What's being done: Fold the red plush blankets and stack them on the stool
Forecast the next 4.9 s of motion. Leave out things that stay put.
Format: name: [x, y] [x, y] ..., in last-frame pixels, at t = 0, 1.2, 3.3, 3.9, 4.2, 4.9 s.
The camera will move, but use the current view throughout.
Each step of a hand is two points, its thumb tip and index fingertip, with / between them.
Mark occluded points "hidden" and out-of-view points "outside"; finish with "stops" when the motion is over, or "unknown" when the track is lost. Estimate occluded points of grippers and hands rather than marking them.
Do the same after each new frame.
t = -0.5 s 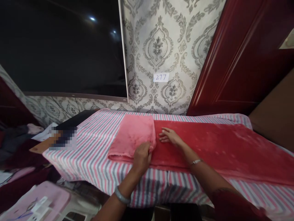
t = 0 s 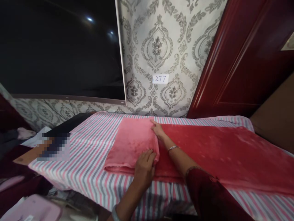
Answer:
red plush blanket: [193, 150] [201, 153] [197, 152] [184, 145] [180, 141] [173, 142]
left hand: [151, 160]/[156, 154] [169, 168]/[168, 162] [109, 168]/[110, 151] [110, 171]/[109, 155] [110, 173]/[110, 156] [108, 174]/[111, 158]
right hand: [151, 128]/[150, 120] [161, 143]/[164, 132] [158, 136]/[161, 128] [138, 123]/[136, 119] [131, 120]/[133, 123] [126, 123]/[129, 125]

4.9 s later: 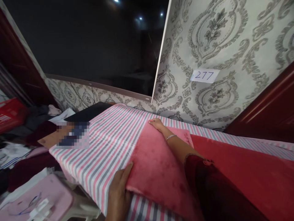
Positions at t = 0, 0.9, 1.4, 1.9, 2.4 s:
red plush blanket: [216, 166] [237, 184] stops
left hand: [126, 182]/[130, 163] [163, 130]/[158, 123] [160, 131]/[155, 124] [161, 131]/[155, 123] [162, 136]/[157, 125]
right hand: [148, 121]/[150, 124] [173, 132]/[176, 126] [174, 134]/[177, 129] [162, 152]/[167, 139] [163, 166]/[169, 148]

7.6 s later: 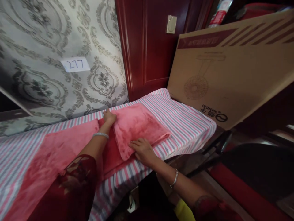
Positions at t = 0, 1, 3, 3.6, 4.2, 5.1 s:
left hand: [117, 113]/[114, 107] [133, 144]/[133, 133] unknown
right hand: [135, 150]/[127, 145] [168, 135]/[164, 129] [168, 135]/[164, 128] [168, 135]/[164, 128] [162, 138]/[159, 135] [161, 135]/[158, 134]

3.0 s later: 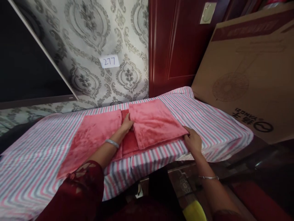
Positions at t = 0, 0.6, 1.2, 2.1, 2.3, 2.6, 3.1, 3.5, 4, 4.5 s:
right hand: [186, 134]/[182, 126] [186, 134]/[182, 126] [179, 134]/[176, 131] [178, 132]/[175, 131] [177, 133]/[175, 132] [178, 130]/[177, 132] [177, 133]/[174, 132] [182, 132]/[177, 132] [182, 135]/[178, 134] [146, 138]/[141, 130]

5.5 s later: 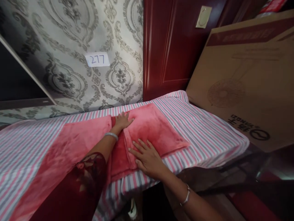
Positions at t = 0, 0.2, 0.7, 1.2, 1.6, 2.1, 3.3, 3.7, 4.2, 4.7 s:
left hand: [133, 119]/[128, 113] [133, 117]/[127, 111] [92, 155]/[96, 145] [104, 191]/[106, 166] [105, 186]/[110, 167] [106, 186]/[114, 167] [80, 149]/[76, 139] [80, 148]/[77, 138] [106, 159]/[107, 144] [115, 179]/[114, 161]
right hand: [135, 161]/[128, 150] [136, 160]/[129, 150] [137, 156]/[131, 149] [109, 133]/[109, 124] [110, 131]/[108, 122] [106, 129]/[104, 121] [89, 154]/[95, 140] [122, 146]/[125, 133] [127, 145]/[127, 134] [130, 156]/[129, 145]

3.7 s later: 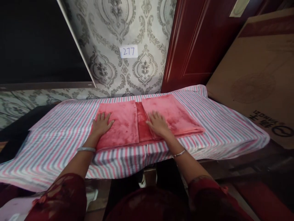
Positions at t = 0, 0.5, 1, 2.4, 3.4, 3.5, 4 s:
left hand: [112, 121]/[109, 113] [134, 129]/[133, 119] [141, 142]/[140, 131] [128, 115]/[130, 110] [137, 104]/[136, 99] [142, 106]/[140, 99] [162, 137]/[162, 124]
right hand: [145, 122]/[147, 113] [150, 122]/[149, 114] [151, 130]/[150, 123] [129, 137]/[126, 129] [144, 136]/[140, 127] [171, 123]/[166, 116] [190, 117]/[189, 117]

